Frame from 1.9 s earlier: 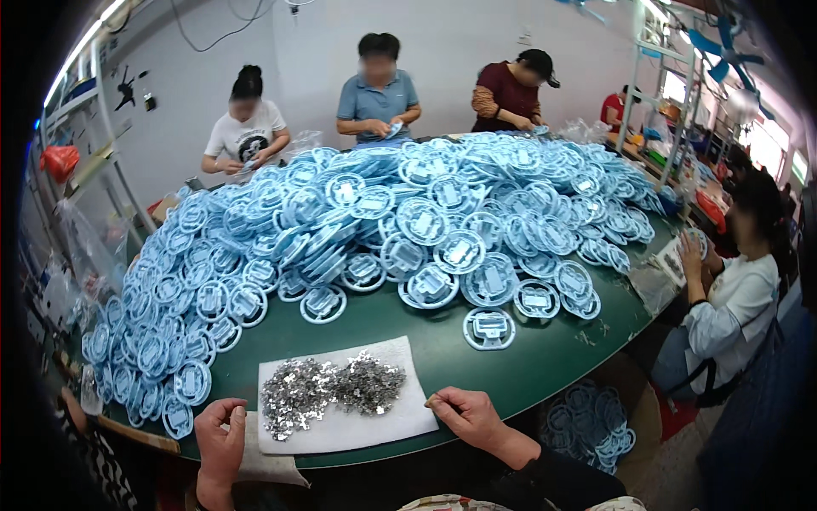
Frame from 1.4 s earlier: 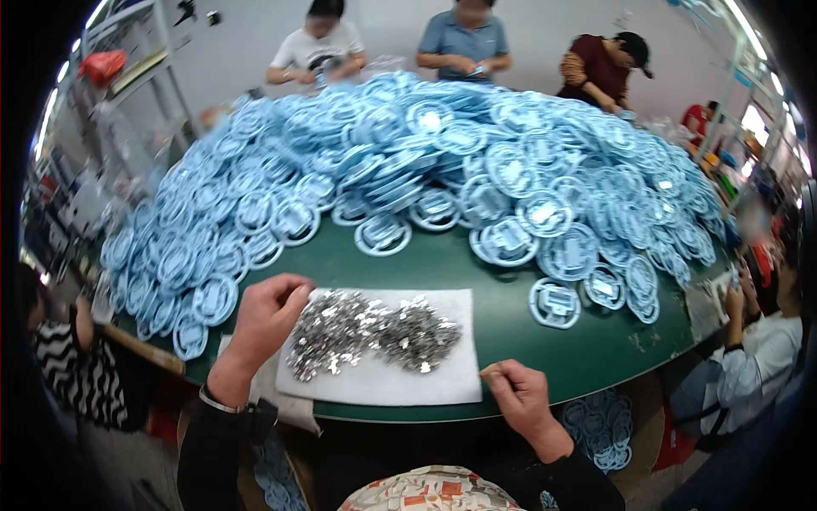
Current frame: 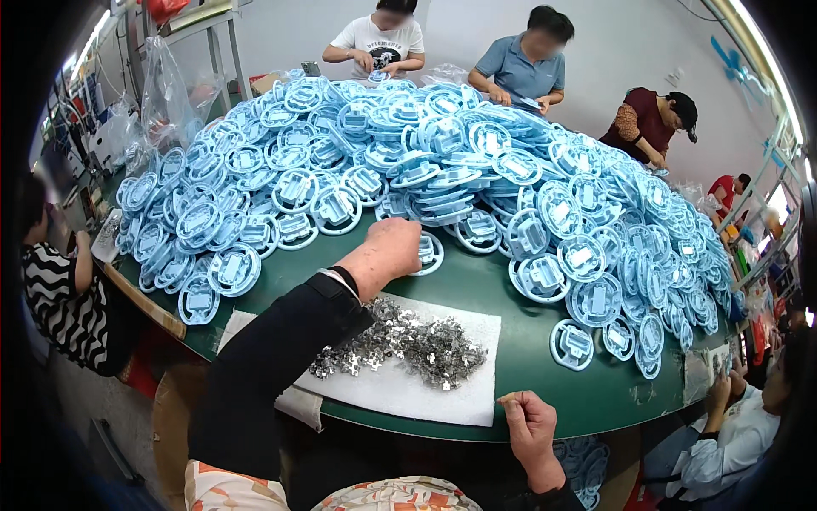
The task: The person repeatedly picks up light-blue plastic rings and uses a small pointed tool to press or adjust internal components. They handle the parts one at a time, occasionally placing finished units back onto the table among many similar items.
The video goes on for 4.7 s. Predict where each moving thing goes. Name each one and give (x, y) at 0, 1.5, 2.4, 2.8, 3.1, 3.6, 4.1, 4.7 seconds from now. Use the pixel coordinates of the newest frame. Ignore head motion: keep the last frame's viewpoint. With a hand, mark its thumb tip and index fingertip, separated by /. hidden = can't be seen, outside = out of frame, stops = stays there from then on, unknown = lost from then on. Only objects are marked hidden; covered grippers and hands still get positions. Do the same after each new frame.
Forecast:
light-blue plastic ring: (420, 254) (434, 444) (390, 446) (387, 442) (396, 441) (418, 428) stops
thin pointed metal tool: hidden (477, 426) (378, 365) (391, 380) (413, 395) (446, 414) (443, 407) (457, 406)
small metal contact clip: hidden hidden (371, 365) (386, 383) (407, 397) (437, 413) (434, 408) hidden
left hand: (413, 263)/(412, 235) (417, 423)/(434, 419) (380, 409)/(396, 417) (380, 391)/(391, 395) (399, 397)/(402, 400) (413, 395)/(426, 392) stops
right hand: (508, 402)/(503, 405) (493, 434)/(481, 428) (393, 369)/(389, 363) (400, 391)/(400, 382) (415, 402)/(421, 393) (450, 419)/(453, 415) (444, 415)/(449, 410) (463, 431)/(441, 408)

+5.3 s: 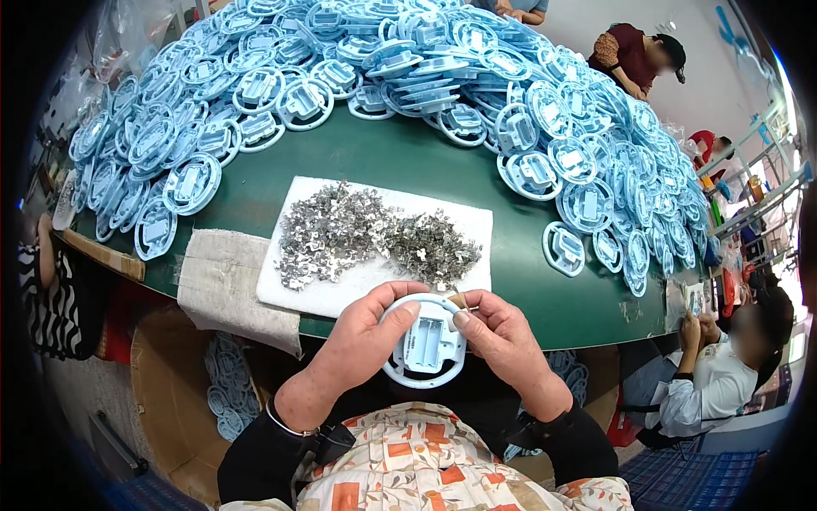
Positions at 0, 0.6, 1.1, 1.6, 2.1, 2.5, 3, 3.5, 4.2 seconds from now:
light-blue plastic ring: (424, 341) (400, 323) (439, 326) (427, 344) (441, 358) (433, 362) (431, 354) (444, 331) (442, 335)
thin pointed metal tool: (468, 309) (440, 300) (472, 275) (497, 255) (508, 255) (493, 291) (482, 276) (500, 313) (473, 318)
small metal spring contact: hidden hidden hidden hidden (475, 271) (460, 306) (465, 314) (469, 317) hidden
left hand: (415, 308)/(428, 295) (401, 305)/(432, 291) (404, 316)/(410, 290) (425, 312)/(426, 304) (443, 301)/(452, 300) (451, 309)/(453, 308) (453, 316)/(451, 315) (435, 318)/(423, 300) (437, 316)/(425, 295)
right hand: (456, 314)/(446, 308) (449, 334)/(439, 300) (456, 365)/(453, 338) (498, 267)/(498, 253) (484, 276)/(479, 270) (470, 312)/(468, 303) (476, 313)/(472, 314) (477, 323)/(479, 319) (475, 327)/(475, 313)

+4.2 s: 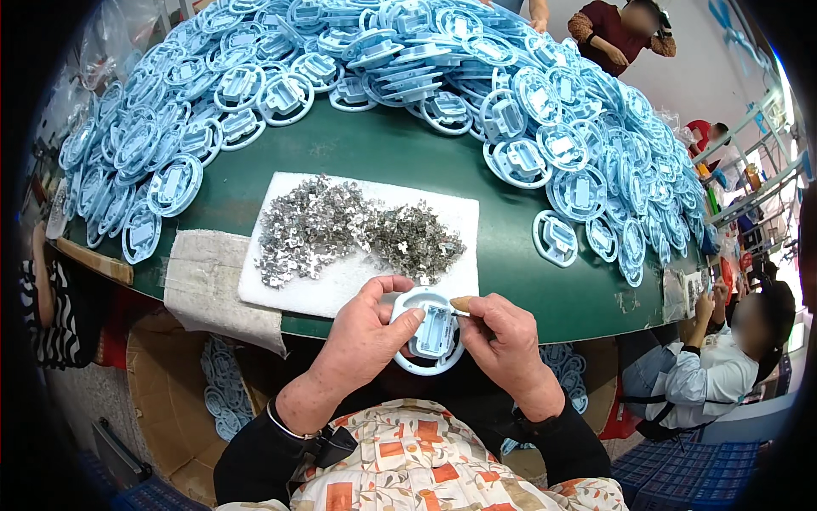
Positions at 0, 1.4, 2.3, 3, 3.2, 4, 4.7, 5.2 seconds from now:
light-blue plastic ring: (428, 331) (391, 332) (383, 372) (350, 378) (356, 377) (345, 379) (342, 380) (357, 364)
thin pointed metal tool: (460, 313) hidden (369, 274) (338, 270) (311, 275) (302, 276) (316, 280) (371, 297)
small metal contact clip: hidden hidden hidden hidden hidden hidden (309, 278) (364, 304)
left hand: (421, 312)/(410, 290) (379, 300)/(427, 301) (370, 351)/(386, 329) (343, 337)/(360, 344) (347, 339)/(363, 343) (337, 341)/(354, 346) (319, 321)/(349, 329) (357, 317)/(366, 320)
right hand: (462, 322)/(461, 308) (443, 319)/(436, 297) (372, 287)/(371, 274) (340, 279)/(341, 269) (318, 285)/(316, 276) (320, 287)/(316, 272) (329, 291)/(325, 281) (375, 308)/(380, 302)

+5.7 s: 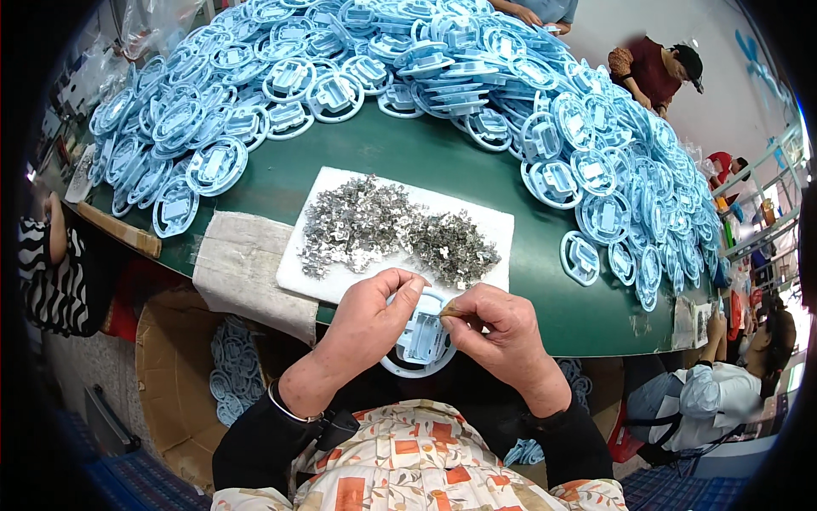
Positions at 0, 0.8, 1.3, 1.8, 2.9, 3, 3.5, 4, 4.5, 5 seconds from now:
light-blue plastic ring: (419, 333) (419, 329) (421, 330) (419, 331) (419, 337) (415, 334) (402, 346) (214, 382) hidden hidden
light-blue plastic ring: (555, 180) (555, 180) (555, 180) (555, 180) (555, 180) (555, 180) (555, 180) (555, 180) (555, 180) (494, 171)
thin pointed metal tool: (446, 314) (442, 318) hidden hidden (507, 310) (492, 307) (478, 295) (522, 299) hidden hidden
left hand: (418, 285)/(424, 291) (413, 287)/(420, 280) (413, 287)/(420, 282) (413, 287)/(419, 282) (422, 316)/(453, 303) (421, 314)/(458, 306) (403, 322)/(458, 325) (172, 362)/(169, 350) (547, 223)/(564, 181) (478, 188)/(511, 163)
right hand: (448, 323)/(450, 317) (442, 328)/(439, 304) (461, 331)/(441, 304) (465, 335)/(449, 316) (502, 327)/(484, 312) (483, 328)/(480, 306) (451, 331)/(461, 310) (506, 304)/(503, 308) (509, 311)/(505, 311) (507, 320)/(503, 317)

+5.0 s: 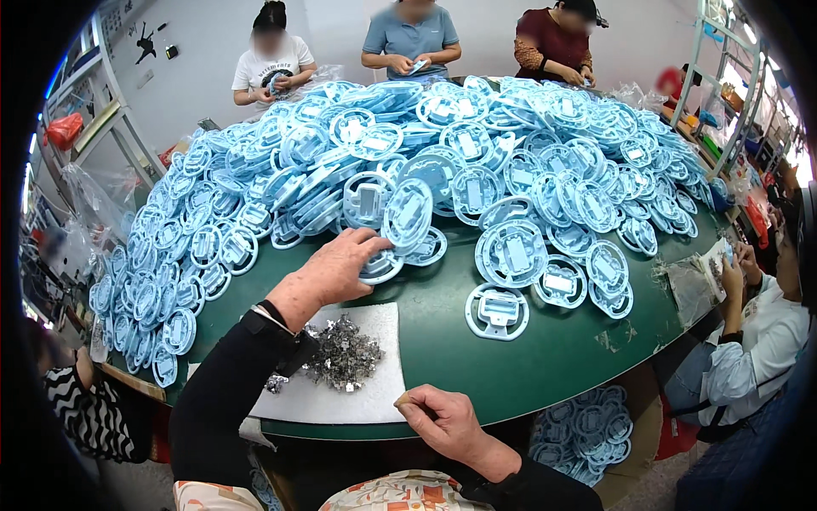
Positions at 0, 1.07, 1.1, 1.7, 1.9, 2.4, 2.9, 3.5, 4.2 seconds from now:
light-blue plastic ring: (375, 262) (277, 252) (273, 250) (328, 372) (355, 397) (357, 391) (364, 391) (355, 449) (324, 455)
thin pointed metal tool: hidden (448, 354) (448, 353) (393, 326) (407, 341) (409, 352) (433, 371) (407, 418) (287, 388)
left hand: (366, 286)/(389, 246) (271, 247)/(279, 247) (265, 244)/(274, 246) (323, 379)/(334, 337) (336, 394)/(343, 355) (327, 376)/(351, 362) (328, 379)/(348, 361) (359, 439)/(373, 421) (326, 437)/(340, 434)
right hand: (402, 408)/(403, 405) (432, 364)/(427, 371) (431, 364)/(427, 370) (382, 332)/(362, 356) (382, 357)/(372, 358) (384, 374)/(380, 365) (403, 394)/(397, 385) (383, 441)/(385, 436) (298, 389)/(295, 382)

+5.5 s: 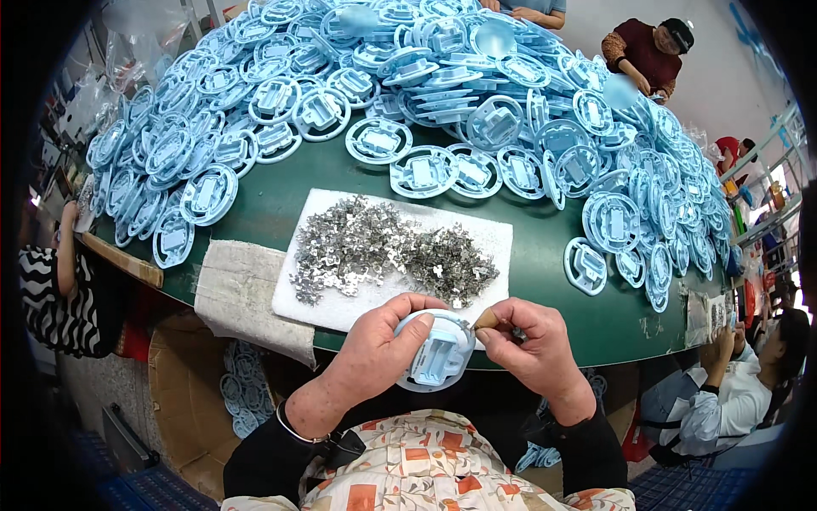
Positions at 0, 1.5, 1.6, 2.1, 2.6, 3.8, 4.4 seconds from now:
light-blue plastic ring: (433, 350) (426, 353) (426, 352) (441, 356) (419, 343) (433, 372) (435, 381)
thin pointed metal tool: (492, 330) hidden hidden (475, 311) (508, 319) (497, 295) (488, 286)
left hand: (431, 320)/(442, 312) (423, 320)/(435, 310) (424, 319)/(436, 309) (431, 324)/(451, 309) (416, 316)/(443, 304) (429, 350)/(436, 346) (432, 355)/(436, 360)
right hand: (480, 337)/(483, 330) (476, 359)/(450, 330) (473, 360)/(452, 335) (477, 331)/(460, 321) (490, 338)/(473, 315) (495, 309)/(500, 298) (491, 299)/(497, 294)

